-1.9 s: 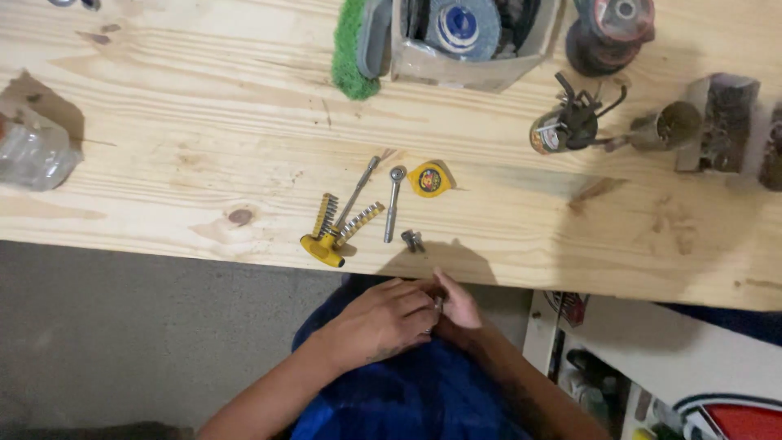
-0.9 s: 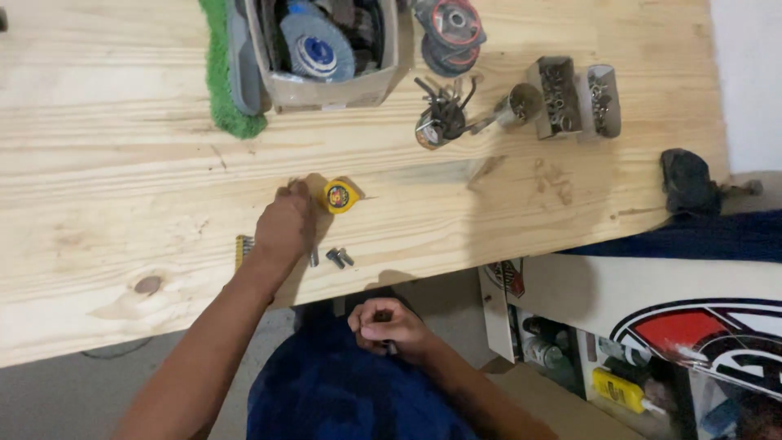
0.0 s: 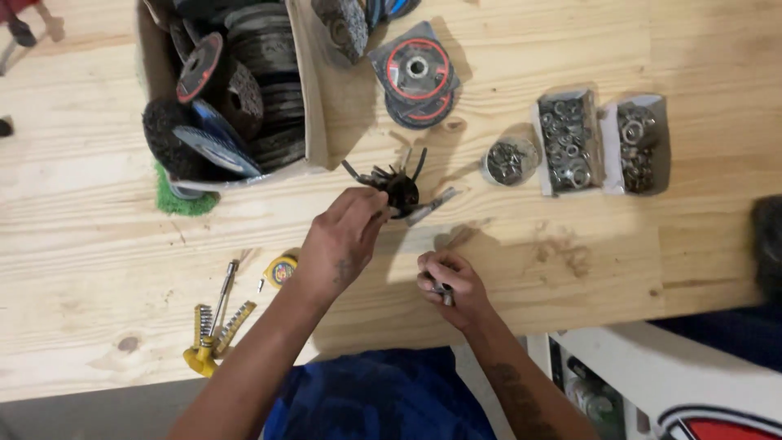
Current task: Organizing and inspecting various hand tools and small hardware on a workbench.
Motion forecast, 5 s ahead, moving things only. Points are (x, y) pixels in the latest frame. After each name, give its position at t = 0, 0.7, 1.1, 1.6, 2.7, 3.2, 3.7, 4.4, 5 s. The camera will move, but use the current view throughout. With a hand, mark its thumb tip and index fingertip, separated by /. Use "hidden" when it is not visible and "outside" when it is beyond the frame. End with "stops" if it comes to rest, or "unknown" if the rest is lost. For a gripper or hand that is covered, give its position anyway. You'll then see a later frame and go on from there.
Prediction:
chrome ratchet wrench: (389, 210) hidden hidden (410, 226) (394, 232) stops
yellow T-handle driver: (213, 328) (213, 328) (213, 328) (213, 328) (221, 306) (166, 325) (159, 321) (139, 344) (127, 350)
bunch of chrome sockets: (444, 292) (425, 250) (424, 247) (453, 252) (346, 353) (315, 388) (314, 404) (318, 365) (269, 326)
small chrome socket: (232, 265) (232, 265) (232, 265) (232, 265) (232, 264) (196, 289) (193, 285) (200, 287) (187, 291)
left hand: (387, 212)/(392, 204) (403, 208)/(410, 207) (406, 226)/(428, 222) (402, 232)/(412, 211) (224, 326)/(216, 320) (161, 334)/(163, 328) (152, 326)/(155, 323) (196, 300)/(191, 290) (173, 307)/(172, 300)
right hand: (430, 265)/(433, 267) (408, 226)/(409, 220) (408, 220)/(412, 216) (456, 223)/(437, 227) (334, 330)/(330, 339) (291, 363)/(298, 366) (290, 382)/(294, 379) (292, 344)/(296, 351) (243, 307)/(246, 303)

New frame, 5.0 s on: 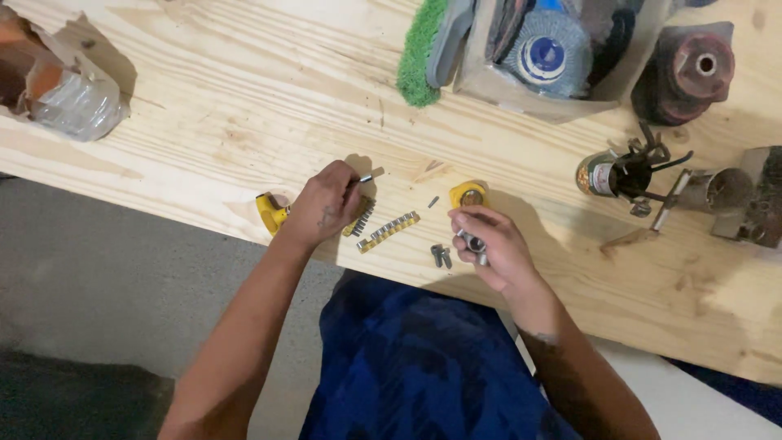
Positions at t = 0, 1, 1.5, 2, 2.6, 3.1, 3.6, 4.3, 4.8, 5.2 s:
short yellow screwdriver bit holder: (360, 218) (360, 218) (360, 218) (362, 212) (380, 221) (381, 228) (393, 219) (380, 194) stops
bunch of chrome sockets: (474, 246) (476, 272) (462, 262) (432, 274) (408, 280) (410, 285) (419, 272) (443, 266) (414, 224) (399, 262)
small screwdriver bit: (433, 202) (433, 202) (419, 223) (406, 243) (382, 248) (392, 252) (403, 239) hidden hidden hidden
small chrome socket: (368, 177) (365, 167) (365, 167) (365, 167) (365, 167) (365, 167) (365, 167) (366, 171) (384, 189) (359, 247)
left hand: (358, 187)/(358, 180) (410, 202)/(410, 191) (438, 227)/(440, 220) (360, 236)/(347, 224) (368, 242)/(374, 237) (385, 256)/(377, 247) (401, 253)/(394, 238) (361, 188)/(354, 173) (361, 200)/(361, 197) (354, 246)/(354, 245)
right hand: (455, 217)/(450, 215) (462, 246)/(458, 244) (442, 242)/(440, 235) (409, 255)/(409, 252) (383, 260)/(384, 253) (392, 265)/(391, 259) (399, 253)/(402, 245) (422, 240)/(420, 234) (390, 204)/(390, 190) (385, 261)/(376, 239)

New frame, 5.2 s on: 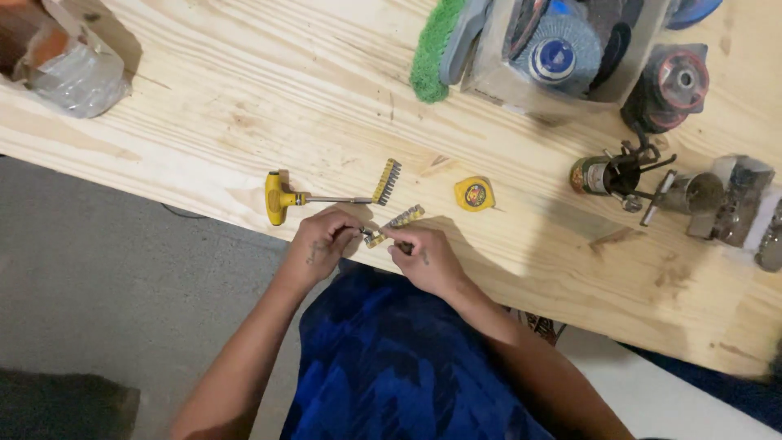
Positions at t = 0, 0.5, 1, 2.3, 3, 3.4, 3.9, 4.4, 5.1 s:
bunch of chrome sockets: (404, 248) (418, 265) (407, 283) (414, 284) (404, 257) (404, 257) (398, 265) (431, 303) (430, 324)
small chrome socket: (365, 232) (378, 247) hidden hidden hidden hidden hidden hidden hidden
left hand: (361, 231)/(361, 229) (376, 243)/(376, 239) (381, 247)/(383, 246) (382, 232)/(382, 229) (382, 232)/(376, 207) (381, 231)/(377, 212) (381, 234)/(380, 212) (376, 233)/(375, 210) (394, 237)/(383, 218)
right hand: (391, 247)/(382, 225) (398, 255)/(394, 246) (394, 254)/(396, 250) (399, 258)/(397, 249) (392, 257)/(392, 225) (389, 258)/(388, 226) (392, 262)/(386, 224) (420, 280)/(412, 275) (424, 304)/(414, 308)

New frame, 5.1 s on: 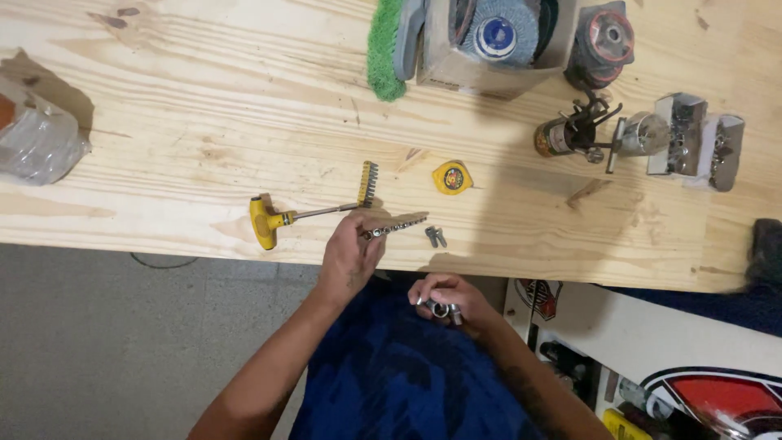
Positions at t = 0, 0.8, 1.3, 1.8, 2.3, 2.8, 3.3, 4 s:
long yellow socket holder strip: (395, 226) (390, 221) (410, 216) (411, 214) (414, 210) (412, 208) (412, 207) (388, 220)
bunch of chrome sockets: (441, 310) (540, 254) (629, 201) (667, 176) (682, 154) (667, 154) (667, 157) (668, 165)
left hand: (389, 235)/(375, 220) (377, 235)/(377, 230) (402, 218)/(403, 232) (400, 232)/(395, 219) (417, 212)/(419, 205) (411, 210)/(414, 207) (411, 211)/(414, 207) (368, 245)/(358, 225)
right hand: (431, 293)/(422, 299) (565, 232)/(541, 228) (659, 180)/(634, 164) (680, 155)/(666, 146) (718, 135)/(685, 122) (692, 134)/(668, 126) (693, 134)/(666, 126) (681, 141)/(663, 141)

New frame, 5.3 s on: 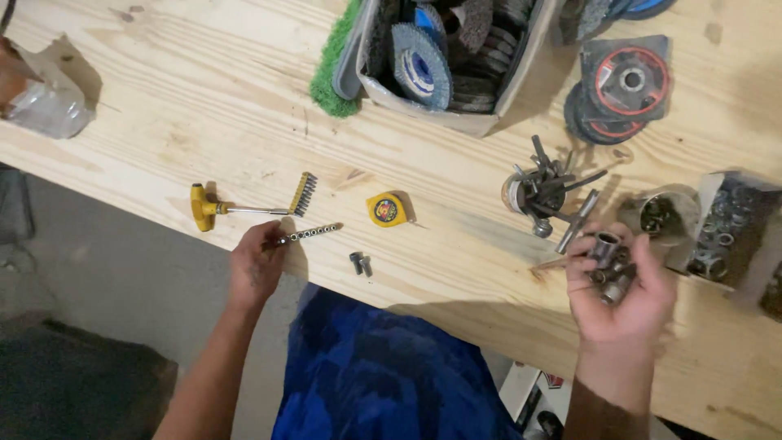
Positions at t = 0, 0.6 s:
bunch of chrome sockets: (610, 264) (468, 321)
right hand: (639, 237)/(617, 229) (476, 310)/(460, 298)

